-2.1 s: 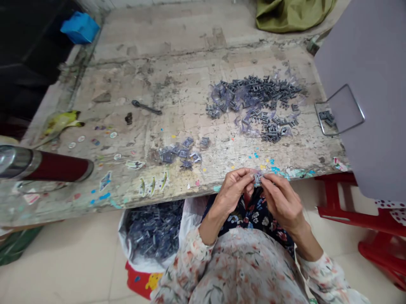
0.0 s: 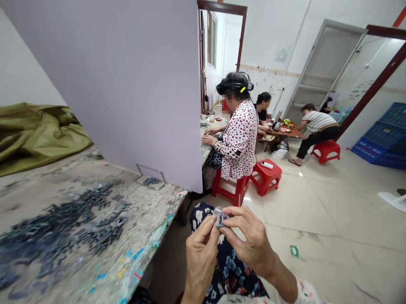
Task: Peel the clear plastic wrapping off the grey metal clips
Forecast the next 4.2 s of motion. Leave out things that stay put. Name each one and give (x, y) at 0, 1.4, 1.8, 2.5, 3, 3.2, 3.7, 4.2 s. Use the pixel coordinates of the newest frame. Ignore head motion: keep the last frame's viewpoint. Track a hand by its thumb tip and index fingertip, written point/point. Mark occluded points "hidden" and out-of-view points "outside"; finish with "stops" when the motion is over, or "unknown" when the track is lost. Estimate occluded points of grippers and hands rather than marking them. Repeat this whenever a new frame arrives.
grey clip with clear plastic cover: (221, 219) (186, 220) (168, 225) outside outside outside outside outside
left hand: (222, 223)/(225, 214) (183, 227)/(187, 218) (168, 233)/(172, 225) outside outside/(100, 299) outside/(96, 294) outside/(72, 301) outside
right hand: (226, 228)/(222, 226) (182, 228)/(180, 212) (163, 231)/(161, 221) outside outside outside (89, 299)/(71, 290) outside

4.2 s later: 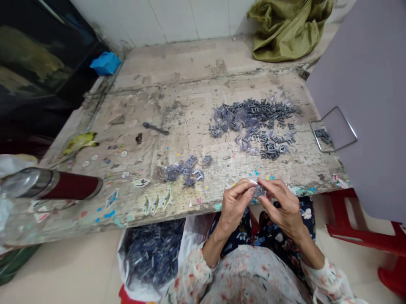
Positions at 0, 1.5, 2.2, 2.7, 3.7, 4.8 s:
grey clip with clear plastic cover: (259, 191) (249, 182) (248, 182) (250, 184) hidden hidden
clear plastic cover: hidden hidden hidden hidden (245, 147) (237, 184)
left hand: (255, 190)/(260, 188) (246, 184)/(251, 183) (246, 187)/(251, 185) (248, 188)/(251, 187) (234, 175)/(237, 169) (237, 182)/(241, 182)
right hand: (262, 196)/(259, 180) (255, 185)/(251, 182) (254, 188)/(249, 185) (254, 188)/(248, 186) (245, 149)/(242, 148) (237, 178)/(239, 178)

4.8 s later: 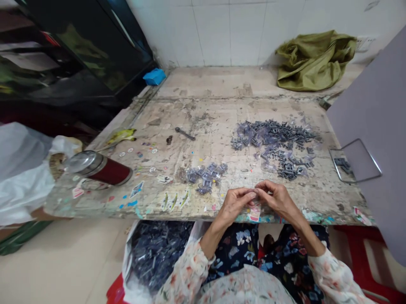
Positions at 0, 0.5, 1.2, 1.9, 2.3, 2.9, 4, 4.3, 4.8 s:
clear plastic cover: (256, 197) (245, 196) (261, 202) (261, 201) (269, 205) (271, 209) (271, 212) (271, 213) (269, 199)
grey clip: hidden hidden (273, 190) (284, 197) (290, 200) (277, 209) (276, 215) (275, 215) (272, 202)
left hand: (257, 195)/(259, 196) (244, 193)/(247, 197) (264, 198)/(263, 202) (263, 198)/(262, 203) (272, 200)/(271, 206) (274, 205)/(276, 211) (275, 208)/(273, 218) (275, 208)/(273, 218) (268, 203)/(272, 203)
right hand: (256, 191)/(256, 192) (235, 151)/(230, 149) (289, 186)/(285, 175) (288, 203)/(283, 196) (291, 206)/(287, 199) (279, 223)/(277, 209) (275, 223)/(271, 206) (274, 221)/(271, 209) (275, 211)/(267, 201)

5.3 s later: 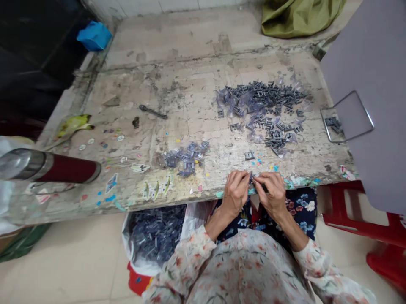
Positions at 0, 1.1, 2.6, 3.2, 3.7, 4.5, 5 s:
grey clip: hidden (272, 160) (270, 156) (263, 165) (271, 171) (265, 178) (265, 179)
clear plastic cover: hidden hidden (257, 147) (256, 165) (267, 175) (265, 177) (263, 175)
left hand: (249, 182)/(255, 177) (239, 170)/(246, 166) (253, 148)/(257, 147) (257, 164)/(259, 161) (267, 179)/(268, 179) (265, 177)/(272, 182) (260, 182)/(268, 175)
right hand: (256, 181)/(254, 179) (275, 162)/(272, 162) (274, 160)/(271, 158) (268, 169)/(265, 166) (274, 175)/(273, 171) (270, 189)/(267, 180) (268, 190)/(263, 183)

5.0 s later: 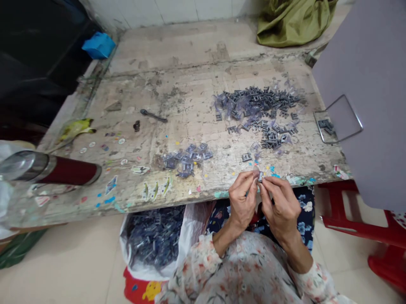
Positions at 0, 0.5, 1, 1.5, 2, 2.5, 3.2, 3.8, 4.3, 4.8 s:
grey clip: (247, 157) (247, 157) (247, 157) (247, 157) (247, 157) (247, 157) (247, 157) (245, 162) (241, 179) (239, 182)
grey clip: (260, 177) (260, 178) (261, 177) (247, 177) (245, 178) (242, 178) hidden hidden hidden hidden
clear plastic cover: (258, 174) (260, 178) (260, 177) (247, 176) (244, 178) (241, 178) hidden hidden hidden hidden
clear plastic cover: (257, 156) (257, 156) (257, 156) (257, 156) (257, 156) (257, 156) (243, 176) (236, 176) (241, 178) (240, 181)
left hand: (256, 181)/(263, 174) (255, 184)/(263, 176) (255, 184)/(263, 178) (243, 178)/(250, 176) (243, 185)/(249, 177) (238, 180)/(244, 180) (245, 173)/(248, 179) (235, 174)/(237, 177) (241, 175)/(245, 181) (240, 176)/(239, 186)
right hand: (263, 189)/(258, 181) (260, 185)/(259, 175) (261, 182)/(260, 179) (254, 182)/(248, 176) (251, 182)/(246, 182) (258, 172)/(253, 167) (249, 185)/(243, 179) (251, 169)/(244, 164) (250, 188)/(243, 181) (251, 191)/(240, 183)

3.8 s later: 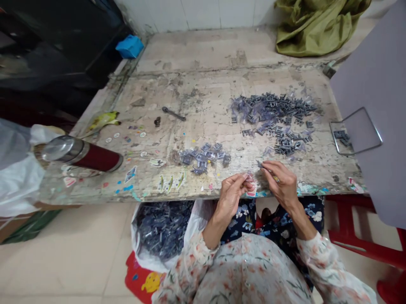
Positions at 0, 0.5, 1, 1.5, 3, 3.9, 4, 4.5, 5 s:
grey clip: (259, 165) (257, 180) (255, 182) (255, 185) (254, 189) (253, 183) (253, 181) (255, 180) (256, 181)
clear plastic cover: (249, 177) (255, 179) (253, 182) (253, 185) (253, 188) (251, 183) (252, 181) stops
left hand: (250, 175)/(251, 179) (257, 176)/(260, 182) (256, 177)/(254, 187) (256, 178)/(250, 189) (257, 184)/(257, 192) (255, 181)/(258, 184) (253, 179)/(257, 181) (254, 182)/(259, 181) (253, 185)/(259, 181)
right hand: (265, 172)/(259, 166) (264, 190)/(260, 182) (265, 193)/(257, 184) (260, 193)/(255, 178) (258, 196)/(253, 183) (258, 190)/(251, 182) (260, 188)/(251, 179) (261, 183)/(256, 181) (263, 184)/(258, 183)

